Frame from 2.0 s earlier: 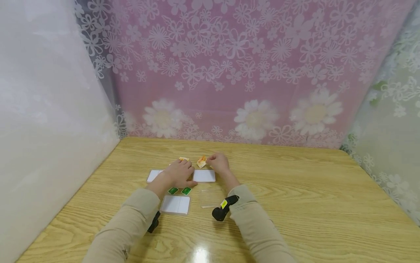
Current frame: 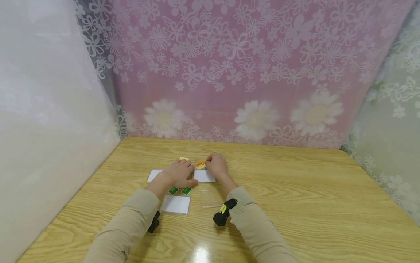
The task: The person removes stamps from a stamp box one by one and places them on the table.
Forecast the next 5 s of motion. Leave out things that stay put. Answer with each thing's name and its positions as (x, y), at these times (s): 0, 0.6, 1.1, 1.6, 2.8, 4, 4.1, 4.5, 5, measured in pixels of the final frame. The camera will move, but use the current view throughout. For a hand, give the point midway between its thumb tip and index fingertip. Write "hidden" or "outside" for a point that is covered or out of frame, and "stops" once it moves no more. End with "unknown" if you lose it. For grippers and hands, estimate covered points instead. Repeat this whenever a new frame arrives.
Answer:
left hand: (200, 176) (194, 170) (194, 162) (199, 171) (213, 198) (212, 202) (212, 201) (212, 198) (211, 193)
right hand: (211, 162) (217, 159) (224, 164) (229, 179) (226, 195) (224, 198) (224, 198) (224, 195) (222, 189)

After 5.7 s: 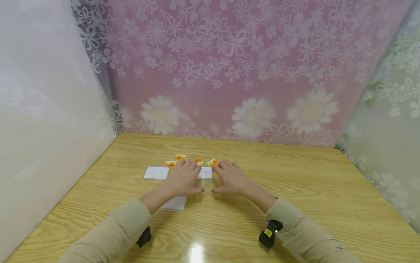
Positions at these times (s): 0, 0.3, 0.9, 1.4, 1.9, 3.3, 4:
clear plastic box lid: (207, 179) (205, 175) (203, 171) stops
left hand: (206, 180) (203, 177) (201, 172) stops
right hand: (216, 180) (215, 175) (212, 171) stops

